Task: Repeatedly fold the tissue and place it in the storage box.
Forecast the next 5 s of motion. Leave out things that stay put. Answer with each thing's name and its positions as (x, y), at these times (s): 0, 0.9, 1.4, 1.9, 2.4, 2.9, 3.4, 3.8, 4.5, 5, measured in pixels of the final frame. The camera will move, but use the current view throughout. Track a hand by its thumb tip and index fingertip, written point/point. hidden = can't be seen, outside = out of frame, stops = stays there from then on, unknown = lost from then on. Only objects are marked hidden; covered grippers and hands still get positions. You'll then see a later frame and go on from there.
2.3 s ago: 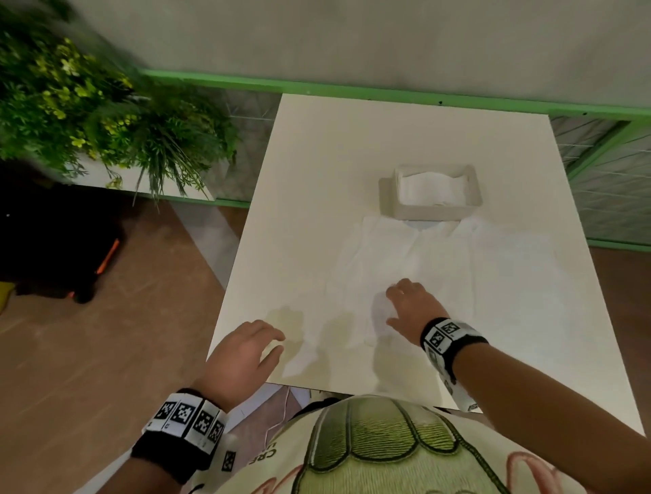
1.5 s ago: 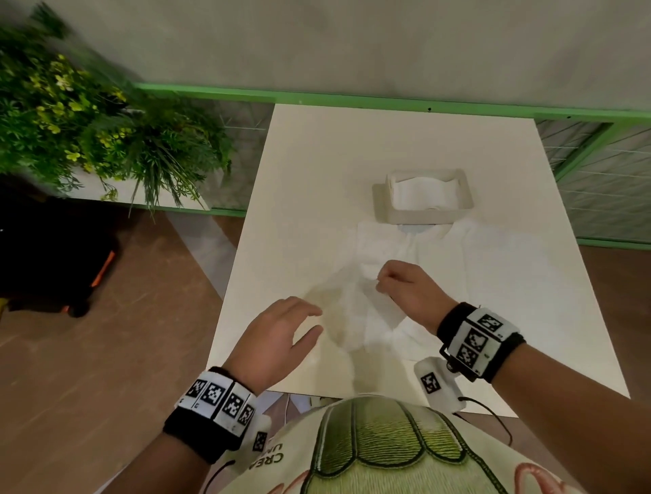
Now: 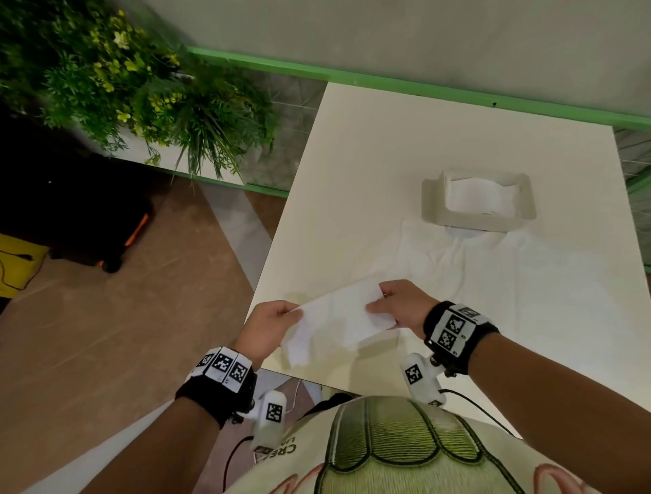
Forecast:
white tissue: (338, 320) (322, 297) (322, 297) (322, 297) (322, 297) hidden hidden hidden hidden hidden
white tissue: hidden (488, 299) (523, 294) (573, 299) (449, 288) (346, 324) (323, 307) (331, 304) stops
left hand: (300, 312)/(305, 316) (289, 307)/(279, 284) (371, 318)/(364, 295) (558, 324)/(522, 260) (410, 291)/(407, 296) (305, 320)/(306, 325) (284, 305)/(282, 294) (288, 316)/(272, 292) (317, 309)/(309, 292) (466, 373)/(477, 346)
right hand: (368, 307)/(370, 307) (493, 353)/(498, 324) (550, 310)/(553, 323) (576, 249)/(565, 263) (477, 251)/(487, 203) (362, 306)/(362, 300) (350, 286)/(350, 266) (384, 279)/(380, 261) (500, 342)/(498, 323) (531, 391)/(517, 346)

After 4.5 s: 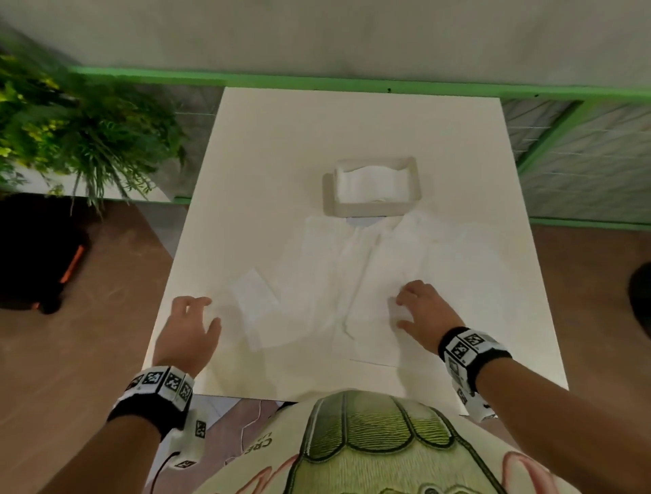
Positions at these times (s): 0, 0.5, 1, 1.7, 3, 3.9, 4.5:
white tissue: hidden (405, 303) (405, 303) (403, 308) (302, 288) (249, 316) (243, 330)
left hand: (215, 323)/(208, 307) (369, 358)/(378, 331) (360, 348)/(370, 326) (390, 307)/(390, 309) (269, 296)/(256, 261) (219, 311)/(227, 313) (188, 340)/(187, 344)
right hand: (399, 323)/(398, 305) (428, 365)/(415, 323) (425, 350)/(416, 318) (411, 351)/(401, 299) (287, 252)/(284, 260) (220, 324)/(227, 285) (265, 303)/(271, 296)

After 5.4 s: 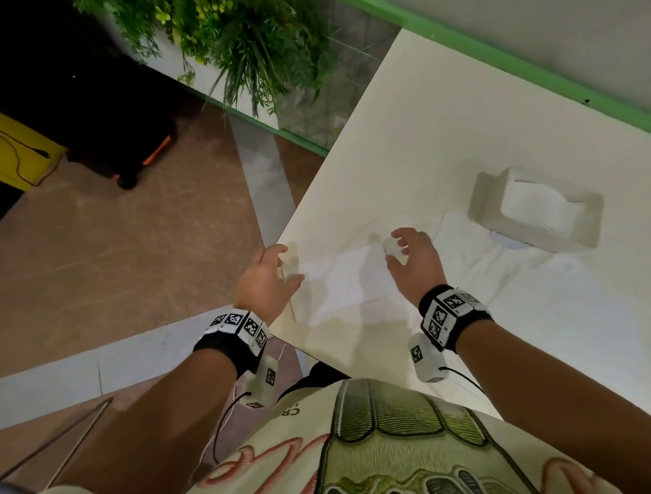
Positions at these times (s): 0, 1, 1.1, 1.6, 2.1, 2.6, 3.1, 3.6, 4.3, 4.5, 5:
white tissue: hidden (515, 350) (515, 350) (560, 354) outside outside (583, 331) (423, 296) (340, 282) stops
left hand: (300, 275)/(285, 250) (474, 367)/(467, 355) (490, 374)/(487, 362) (560, 401)/(530, 389) outside outside (549, 341)/(544, 331) (383, 298)/(387, 286) (298, 293)/(295, 290) (296, 290)/(291, 285) (292, 295)/(282, 302)
right hand: (391, 258)/(392, 237) (527, 400)/(535, 390) (533, 397)/(537, 393) (619, 373)/(609, 379) outside outside outside/(650, 339) (477, 305)/(470, 309) (383, 273)/(387, 272) (401, 275)/(408, 264) (532, 407)/(548, 393)

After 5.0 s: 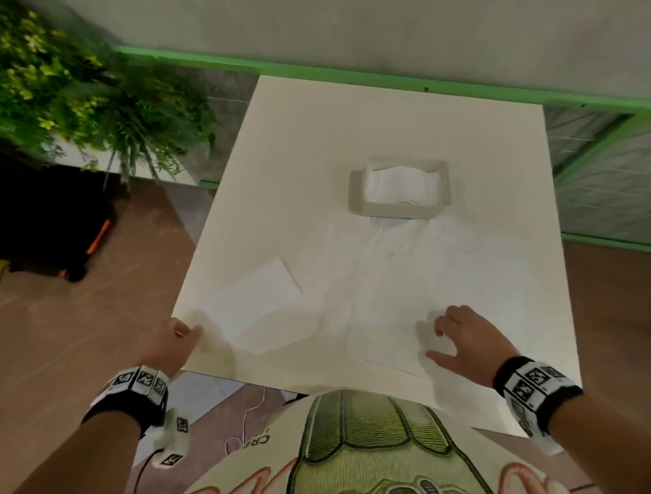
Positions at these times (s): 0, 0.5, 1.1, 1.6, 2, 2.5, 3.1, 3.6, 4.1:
white tissue: hidden (411, 316) (411, 316) (435, 318) (462, 317) (453, 317) (406, 328) (295, 307) (248, 302)
left hand: (200, 329)/(191, 338) (325, 336)/(319, 346) (381, 359)/(377, 365) (412, 342)/(404, 341) (434, 300)/(427, 286) (447, 305)/(444, 321) (388, 320)/(382, 332) (256, 312)/(253, 321) (196, 312)/(196, 311)
right hand: (431, 360)/(443, 342) (443, 365)/(439, 353) (438, 368)/(434, 355) (460, 308)/(459, 317) (489, 292)/(497, 303) (484, 295)/(477, 302) (427, 297)/(437, 302) (316, 264)/(320, 264) (274, 288)/(276, 291)

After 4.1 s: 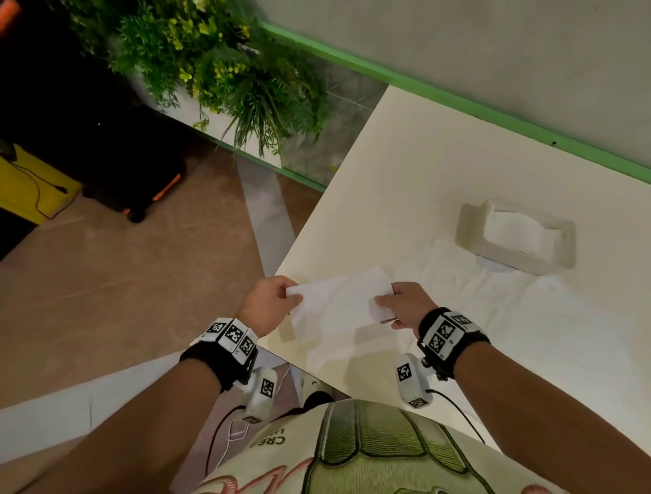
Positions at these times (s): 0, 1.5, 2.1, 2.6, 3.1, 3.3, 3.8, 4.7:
white tissue: (341, 303) (331, 293) (331, 293) (331, 293) (331, 293) (331, 293) hidden hidden
white tissue: hidden (528, 384) (614, 388) (584, 356) (477, 363) (412, 354) (342, 306) (336, 299)
left hand: (297, 297)/(297, 296) (476, 384)/(480, 384) (620, 416)/(578, 356) (585, 360)/(565, 365) (460, 358)/(447, 359) (402, 344)/(390, 347) (299, 312)/(298, 313) (310, 294)/(299, 299)
right hand: (377, 298)/(378, 302) (536, 417)/(532, 427) outside/(640, 395) outside (527, 352)/(538, 342) (445, 345)/(432, 333) (375, 301)/(373, 299) (510, 391)/(526, 382)

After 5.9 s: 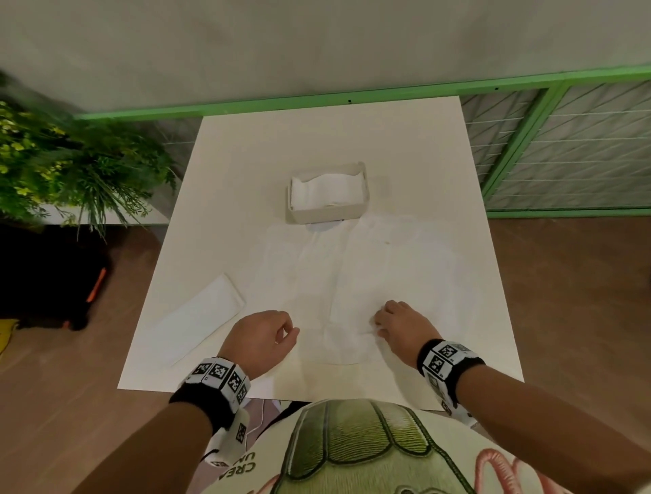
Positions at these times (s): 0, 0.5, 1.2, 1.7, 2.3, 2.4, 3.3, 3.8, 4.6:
white tissue: (358, 311) (349, 309) (292, 319) (202, 332) (143, 309) (154, 315) (183, 321) (193, 317) (193, 317)
left hand: (295, 329)/(287, 337) (303, 324)/(297, 331) (304, 309)/(286, 271) (219, 300)/(221, 296) (158, 301)/(143, 317) (157, 310)/(140, 326) (153, 340)/(145, 343) (157, 336)/(151, 363) (222, 333)/(211, 346)
right hand: (383, 328)/(376, 322) (378, 310)/(384, 313) (282, 280)/(310, 285) (198, 273)/(224, 284) (132, 291)/(156, 264) (155, 303)/(157, 273) (211, 290)/(212, 286) (361, 308)/(359, 309) (383, 326)/(384, 328)

